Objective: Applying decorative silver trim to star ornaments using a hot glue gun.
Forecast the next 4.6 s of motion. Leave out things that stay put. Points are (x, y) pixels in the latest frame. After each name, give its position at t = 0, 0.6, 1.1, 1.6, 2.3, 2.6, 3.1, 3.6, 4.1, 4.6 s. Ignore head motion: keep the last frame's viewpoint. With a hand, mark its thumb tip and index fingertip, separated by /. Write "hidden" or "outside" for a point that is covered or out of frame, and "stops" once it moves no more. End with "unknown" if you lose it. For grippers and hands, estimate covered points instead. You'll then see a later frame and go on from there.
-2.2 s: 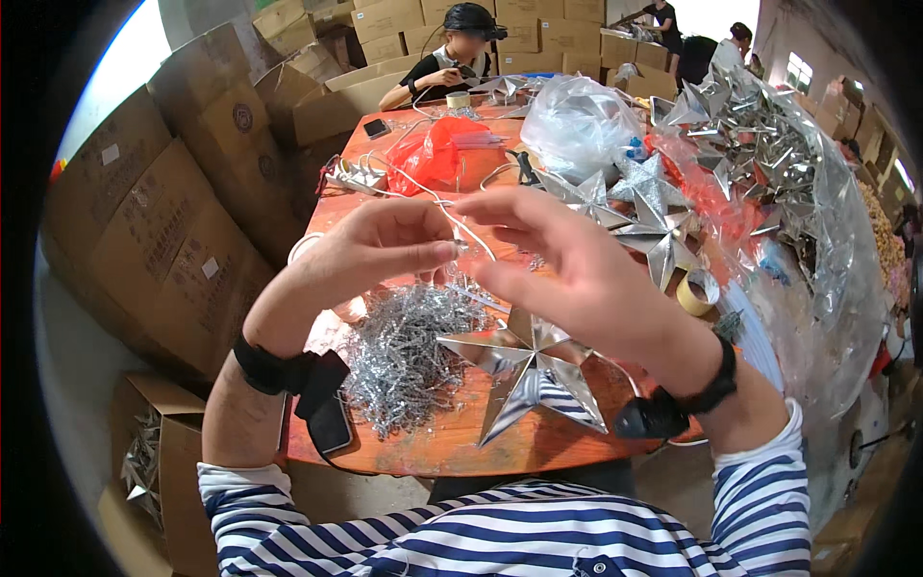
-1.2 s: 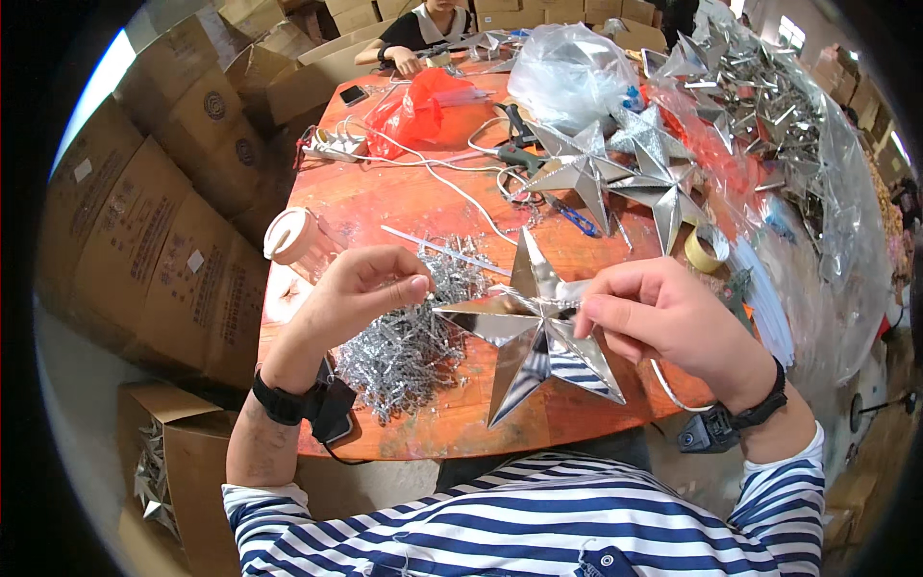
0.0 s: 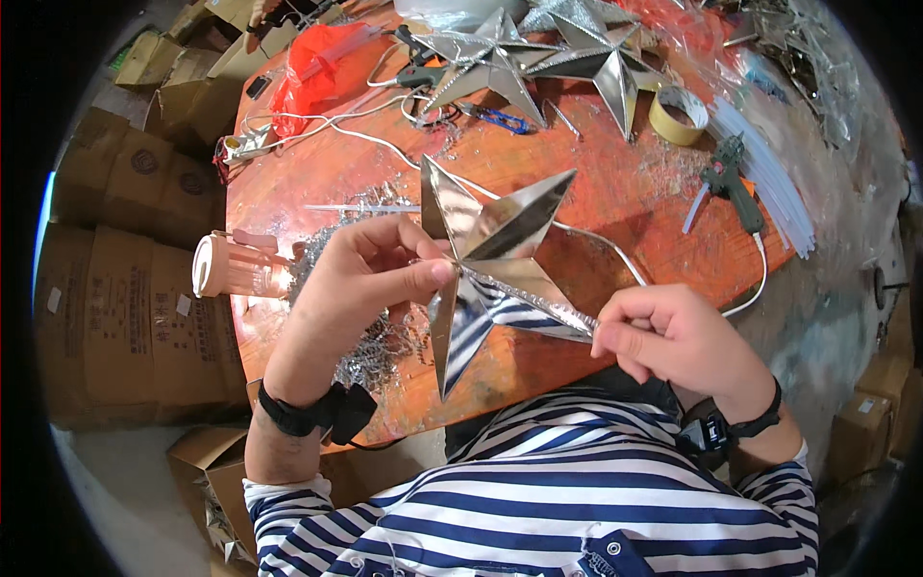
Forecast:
left hand: (444, 270)/(429, 273) (441, 280)/(434, 274) (455, 266)/(439, 267) (451, 258)/(443, 258) (450, 255)/(435, 243) (451, 257)/(435, 247) stops
right hand: (601, 337)/(601, 356) (616, 356)/(614, 371) (614, 359)/(613, 371) (614, 362)/(615, 375) (608, 361)/(607, 378) (614, 348)/(615, 374) (604, 349)/(612, 378) (603, 351)/(614, 380) (600, 353)/(599, 373) (601, 350)/(595, 361)

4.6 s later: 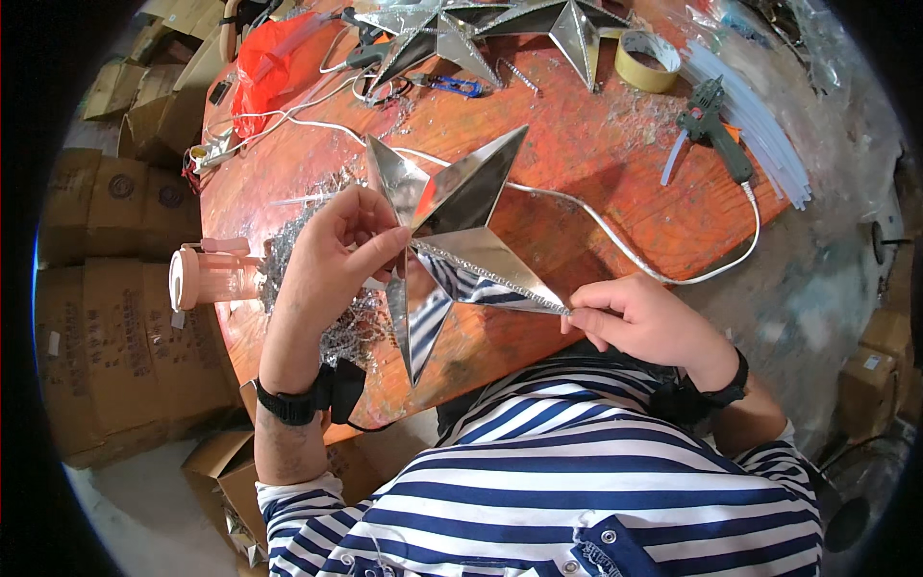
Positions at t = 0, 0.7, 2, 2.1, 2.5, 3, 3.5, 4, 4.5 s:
dark green hot glue gun: (711, 125) (708, 125) (820, 128) (806, 128) (568, 244) (559, 234) (596, 267) (627, 321) (646, 356)
silver beaded trim strip: (489, 276) (492, 222) stops
left hand: (402, 231)/(392, 228) (420, 349)/(411, 349) (315, 363)/(327, 361) (316, 364)/(330, 362) (345, 354)/(347, 349) (349, 353)/(345, 343) (352, 352)/(346, 359) (346, 344)/(338, 354) (343, 344)/(335, 346)
right hand: (577, 318)/(573, 329) (709, 150)/(730, 123) (873, 138)/(796, 101) (868, 147)/(779, 110) (577, 353)/(575, 230) (557, 345)/(561, 221) (568, 345)/(596, 247) (623, 426)/(633, 285) (639, 450)/(652, 317)

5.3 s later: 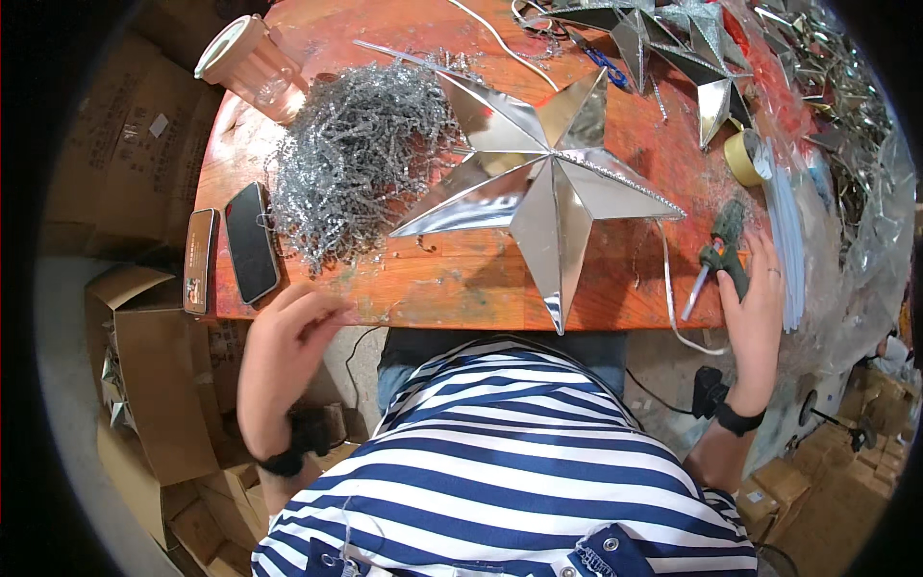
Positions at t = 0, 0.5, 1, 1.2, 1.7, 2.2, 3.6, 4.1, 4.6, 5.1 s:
silver beaded trim strip: hidden hidden (561, 183) (572, 138) (608, 247) (566, 259) (561, 257) (555, 258) (553, 252) (554, 251)
left hand: (342, 332)/(344, 312) (440, 298)/(437, 289) outside outside (528, 126)/(528, 103) (537, 166)/(548, 135) (537, 154)/(547, 121) (535, 153)/(551, 123) (535, 150)/(549, 129) (536, 150)/(548, 132)
right hand: (736, 269)/(754, 236) (724, 262)/(724, 249) (616, 281)/(539, 129) (675, 267)/(628, 248) (647, 336)/(614, 350) (574, 379)/(562, 376) (565, 382)/(552, 377) (556, 378)/(543, 377) (554, 366)/(542, 372) (554, 358)/(545, 368)

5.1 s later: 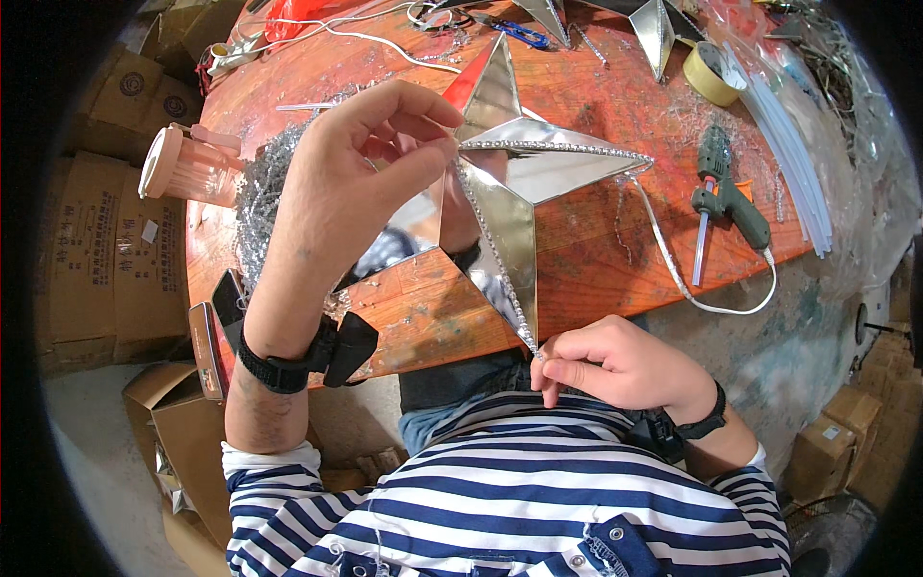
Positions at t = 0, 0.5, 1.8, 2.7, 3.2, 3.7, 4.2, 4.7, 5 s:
large mirrored silver star: (461, 147) (461, 146) (467, 152) (449, 164) stops
dark green hot glue gun: (723, 190) (723, 190) (723, 190) (723, 190) (720, 189) (824, 164) (625, 192) (613, 191) (635, 229)
silver beaded trim strip: (496, 257) (495, 253) (569, 208) (543, 164) stops
left hand: (439, 151)/(448, 127) (438, 148)/(444, 126) (401, 280)/(392, 258) (335, 381)/(323, 361) (374, 355)/(355, 342) (480, 373)/(488, 357) (484, 404)/(510, 394) (481, 409)/(516, 394) (472, 406)/(500, 390)
right hand: (547, 372)/(543, 384) (539, 365)/(539, 372) (614, 333)/(645, 257) (768, 334)/(763, 285) (734, 221)/(752, 189) (815, 200)/(803, 146) (672, 358)/(652, 192) (637, 325)/(649, 187) (664, 366)/(674, 216)

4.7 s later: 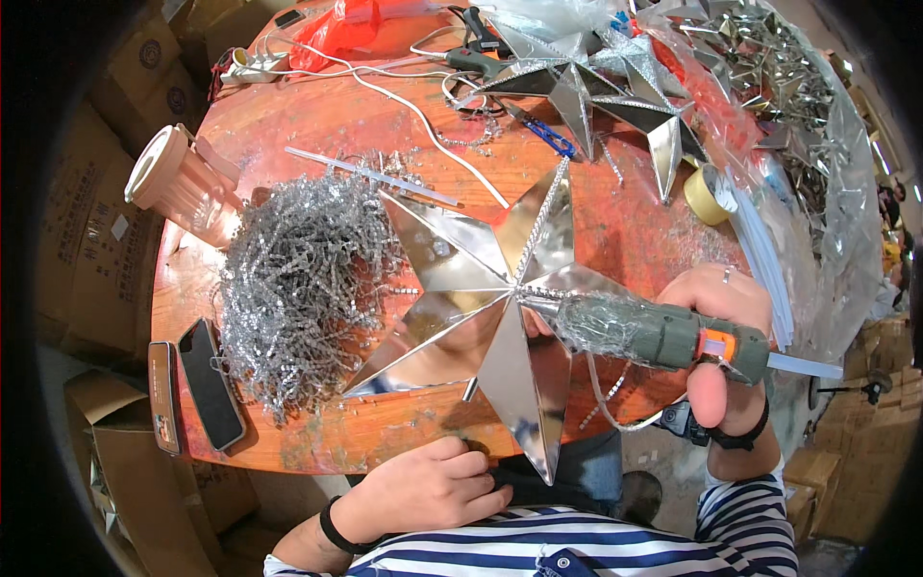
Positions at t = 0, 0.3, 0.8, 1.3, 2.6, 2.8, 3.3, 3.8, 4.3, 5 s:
dark green hot glue gun: (656, 335) (666, 366) (673, 420) (670, 458) (713, 313) stops
silver beaded trim strip: hidden hidden hidden hidden (314, 236) (235, 175) outside (584, 368) (525, 422) (501, 380)
left hand: (475, 505)/(510, 492) (472, 505)/(504, 491) (474, 503)/(486, 493) (476, 500)/(483, 490) (284, 263)/(274, 250) (164, 150)/(178, 132) unknown
right hand: (673, 448)/(670, 323) (688, 474)/(688, 347) (673, 451)/(677, 386) (676, 442)/(682, 422) (759, 321)/(764, 293) (795, 317)/(799, 289) unknown

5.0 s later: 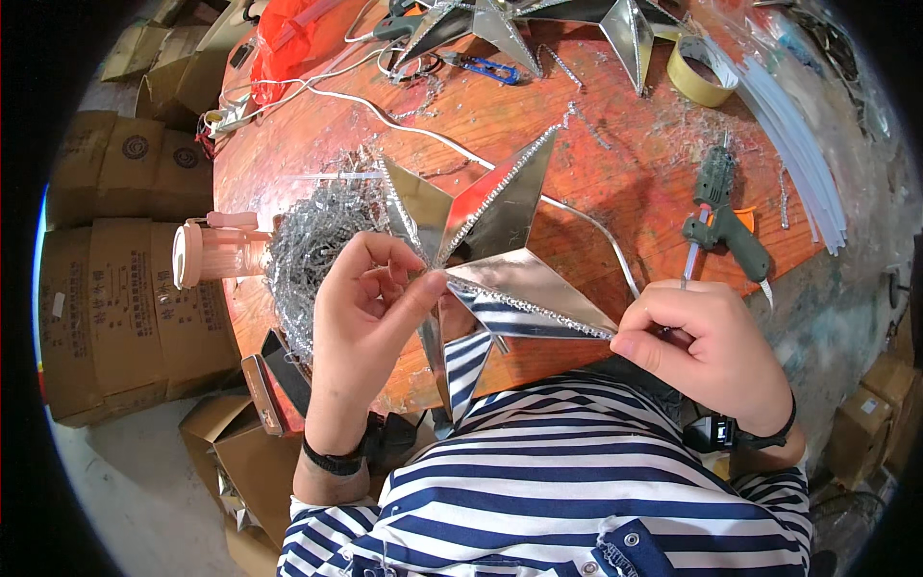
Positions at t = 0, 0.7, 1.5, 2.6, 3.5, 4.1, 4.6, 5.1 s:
large mirrored silver star: (438, 270) (440, 272) (439, 274) (487, 282) (439, 273) (434, 272) (435, 268) (432, 265)
dark green hot glue gun: (721, 216) (721, 216) (721, 216) (728, 205) (517, 325) (525, 332) (555, 379) (573, 413)
silver beaded trim strip: (531, 307) (529, 305) (527, 308) (506, 176) stops
left hand: (436, 276)/(417, 265) (427, 272)/(416, 268) (417, 269)/(411, 265) (491, 404)/(499, 364) (422, 351)/(377, 301) (421, 349)/(376, 300) stops
right hand: (618, 348)/(630, 342) (635, 337)/(642, 338) (633, 346)/(639, 346) (743, 242)/(751, 191) (546, 446)/(580, 285) (550, 446)/(604, 287) (595, 482)/(607, 338) (610, 499)/(632, 363)

